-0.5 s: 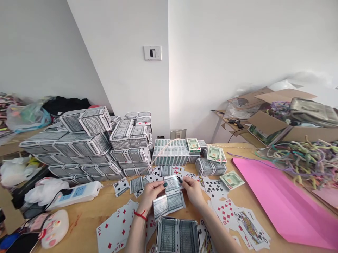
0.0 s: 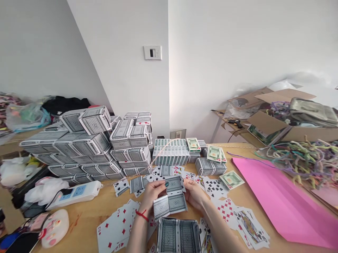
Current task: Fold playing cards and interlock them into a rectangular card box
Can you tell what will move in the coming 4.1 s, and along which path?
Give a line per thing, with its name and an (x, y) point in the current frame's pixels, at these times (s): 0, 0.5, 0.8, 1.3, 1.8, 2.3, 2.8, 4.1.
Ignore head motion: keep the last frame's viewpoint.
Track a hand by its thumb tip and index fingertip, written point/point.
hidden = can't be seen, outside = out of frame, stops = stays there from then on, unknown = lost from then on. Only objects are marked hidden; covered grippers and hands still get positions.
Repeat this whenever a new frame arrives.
interlocked folded playing cards: (171, 199) (171, 199) (171, 199) (168, 199) (169, 191) (168, 186) (165, 179) (162, 181)
red face playing card: hidden hidden hidden hidden hidden (183, 183) (185, 173) (184, 173)
left hand: (167, 185)/(169, 182) (168, 186)/(170, 182) (169, 186)/(171, 183) (167, 185)/(167, 185) (163, 180)/(162, 181) (161, 179)/(161, 177) (161, 180)/(157, 172) (160, 182)/(156, 179)
right hand: (182, 182)/(182, 187) (179, 181)/(180, 187) (178, 179)/(182, 188) (175, 184)/(178, 187) (181, 181)/(181, 170) (185, 177)/(185, 177) (193, 171)/(191, 174) (193, 175)/(192, 178)

